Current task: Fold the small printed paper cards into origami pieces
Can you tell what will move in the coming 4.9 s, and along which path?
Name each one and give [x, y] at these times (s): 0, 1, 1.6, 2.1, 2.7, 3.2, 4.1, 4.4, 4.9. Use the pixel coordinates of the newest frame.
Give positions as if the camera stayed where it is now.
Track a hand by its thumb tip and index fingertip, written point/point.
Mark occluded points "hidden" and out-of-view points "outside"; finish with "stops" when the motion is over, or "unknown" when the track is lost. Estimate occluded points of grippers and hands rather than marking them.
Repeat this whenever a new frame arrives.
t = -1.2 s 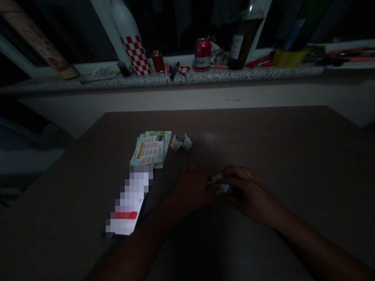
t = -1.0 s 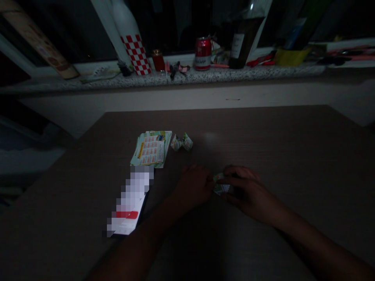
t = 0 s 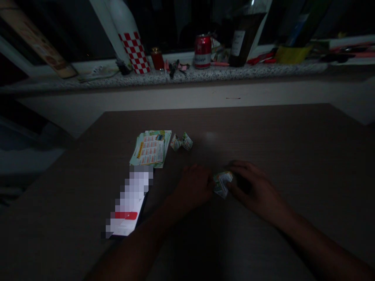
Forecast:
left hand: [213, 182]/[211, 183] [213, 182]/[211, 183] [212, 183]/[210, 183] [213, 183]/[211, 183] [215, 182]/[210, 184] [213, 183]/[210, 184] [212, 183]/[210, 184] [212, 183]/[210, 184] [218, 192]/[206, 185]
right hand: [229, 185]/[225, 170] [235, 178]/[231, 166] [229, 189]/[218, 174] [229, 191]/[219, 174] [228, 190]/[218, 174] [230, 187]/[221, 181] [222, 195]/[216, 189] [223, 195]/[214, 187] [223, 195]/[214, 185]

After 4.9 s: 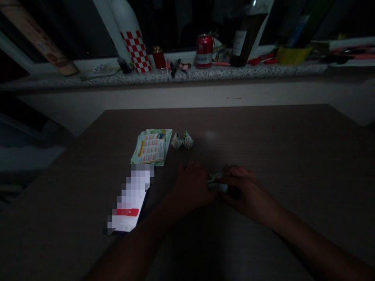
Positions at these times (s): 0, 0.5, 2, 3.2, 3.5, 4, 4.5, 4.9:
folded printed paper card: [218, 183] [218, 182] [219, 179] [221, 187] [219, 182] [227, 184] [217, 187] [220, 188]
left hand: [218, 190]/[207, 183] [219, 190]/[206, 182] [217, 190]/[217, 189] [215, 187]/[213, 190] [205, 180]/[204, 182] [219, 186]/[220, 183] [211, 185]/[215, 180] [216, 202]/[221, 185]
right hand: [223, 192]/[215, 183] [224, 193]/[215, 184] [224, 191]/[219, 189] [230, 194]/[226, 194] [237, 193]/[234, 191] [239, 184]/[234, 179] [228, 185]/[221, 184] [227, 196]/[220, 191]

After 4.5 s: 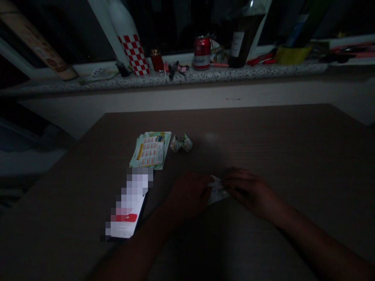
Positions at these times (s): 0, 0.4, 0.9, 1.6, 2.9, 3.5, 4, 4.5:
folded printed paper card: [217, 190] [219, 192] [219, 191] [219, 198] [225, 186] [225, 188] [228, 190] [227, 193]
left hand: [211, 189]/[215, 183] [216, 207]/[221, 189] [214, 204]/[216, 195] [216, 193]/[214, 186] [220, 198]/[223, 201] [220, 192]/[222, 191] [220, 192]/[222, 193] [223, 195]/[221, 195]
right hand: [228, 189]/[221, 188] [228, 200]/[220, 195] [227, 201]/[220, 194] [222, 190]/[215, 185] [240, 181]/[241, 185] [232, 195]/[229, 193] [231, 194]/[227, 190] [230, 197]/[226, 196]

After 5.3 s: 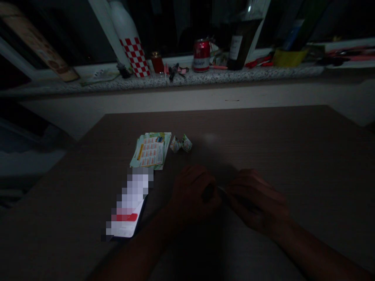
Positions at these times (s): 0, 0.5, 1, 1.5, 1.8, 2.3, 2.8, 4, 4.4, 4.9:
left hand: [216, 189]/[214, 189] [210, 184]/[209, 185] [202, 178]/[202, 180] [213, 204]/[220, 189] [212, 204]/[219, 192] [213, 200]/[216, 198] [215, 198]/[214, 197] [215, 189]/[215, 190] stops
right hand: [229, 196]/[227, 196] [232, 196]/[230, 196] [234, 182]/[234, 179] [226, 184]/[220, 177] [227, 203]/[218, 190] [226, 204]/[218, 192] [227, 195]/[218, 193] [222, 192]/[217, 189] [221, 193]/[217, 188] [229, 194]/[219, 188]

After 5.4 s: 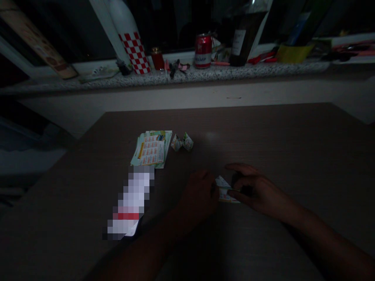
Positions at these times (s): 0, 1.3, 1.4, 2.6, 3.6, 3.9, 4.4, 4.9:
folded printed paper card: [224, 190] [222, 188] [222, 187] [217, 190] [225, 183] [224, 182] [225, 182] [229, 185]
left hand: [216, 187]/[215, 188] [217, 187]/[216, 189] [217, 186]/[216, 189] [200, 188]/[195, 190] [220, 187]/[219, 184] [224, 187]/[221, 184] [224, 188]/[222, 184] [227, 190]/[226, 186]
right hand: [232, 193]/[236, 197] [225, 190]/[221, 184] [224, 190]/[220, 183] [225, 189]/[220, 183] [229, 185]/[230, 168] [227, 186]/[229, 170] [229, 189]/[228, 170] [234, 193]/[232, 178]

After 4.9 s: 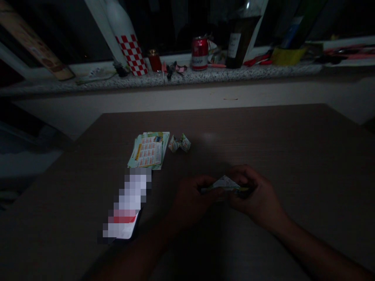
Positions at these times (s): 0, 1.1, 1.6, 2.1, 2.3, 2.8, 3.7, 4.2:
folded printed paper card: [225, 186] [224, 186] [225, 190] [227, 190] [227, 191] [222, 186] [217, 189] [218, 191]
left hand: [223, 191]/[223, 186] [222, 194]/[220, 184] [221, 200]/[224, 186] [218, 202]/[222, 186] [214, 203]/[226, 185] [221, 193]/[220, 191] [220, 188]/[219, 191] [222, 192]/[221, 195]
right hand: [231, 194]/[228, 178] [227, 192]/[226, 173] [226, 197]/[224, 177] [232, 196]/[231, 183] [231, 195]/[231, 182] [229, 190]/[232, 178] [231, 188]/[226, 186] [231, 190]/[228, 195]

